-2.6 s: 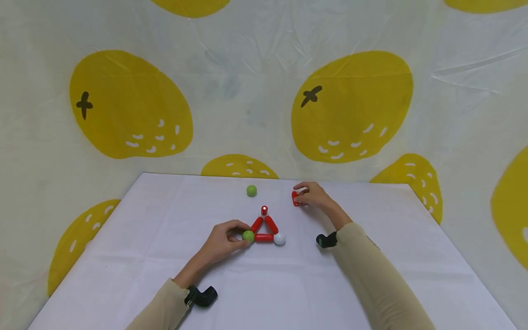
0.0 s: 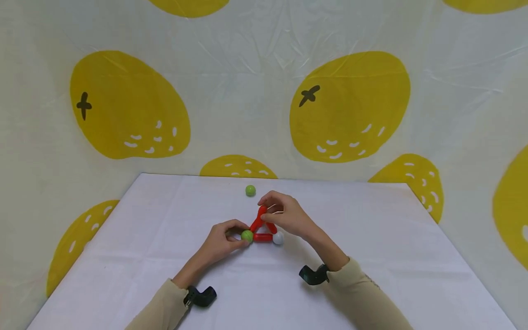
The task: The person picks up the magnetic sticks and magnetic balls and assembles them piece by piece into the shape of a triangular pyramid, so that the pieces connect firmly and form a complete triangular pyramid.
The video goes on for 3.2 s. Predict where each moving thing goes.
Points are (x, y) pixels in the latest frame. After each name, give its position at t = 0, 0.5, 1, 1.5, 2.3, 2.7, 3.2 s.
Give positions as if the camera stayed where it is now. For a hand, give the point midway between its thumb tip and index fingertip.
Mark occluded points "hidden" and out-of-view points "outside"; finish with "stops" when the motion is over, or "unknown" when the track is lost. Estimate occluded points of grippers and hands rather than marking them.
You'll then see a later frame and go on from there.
red magnetic stick: (262, 214) (253, 224) stops
right hand: (265, 212) (260, 221) (259, 223) (258, 223) (270, 206) (274, 194) (263, 190)

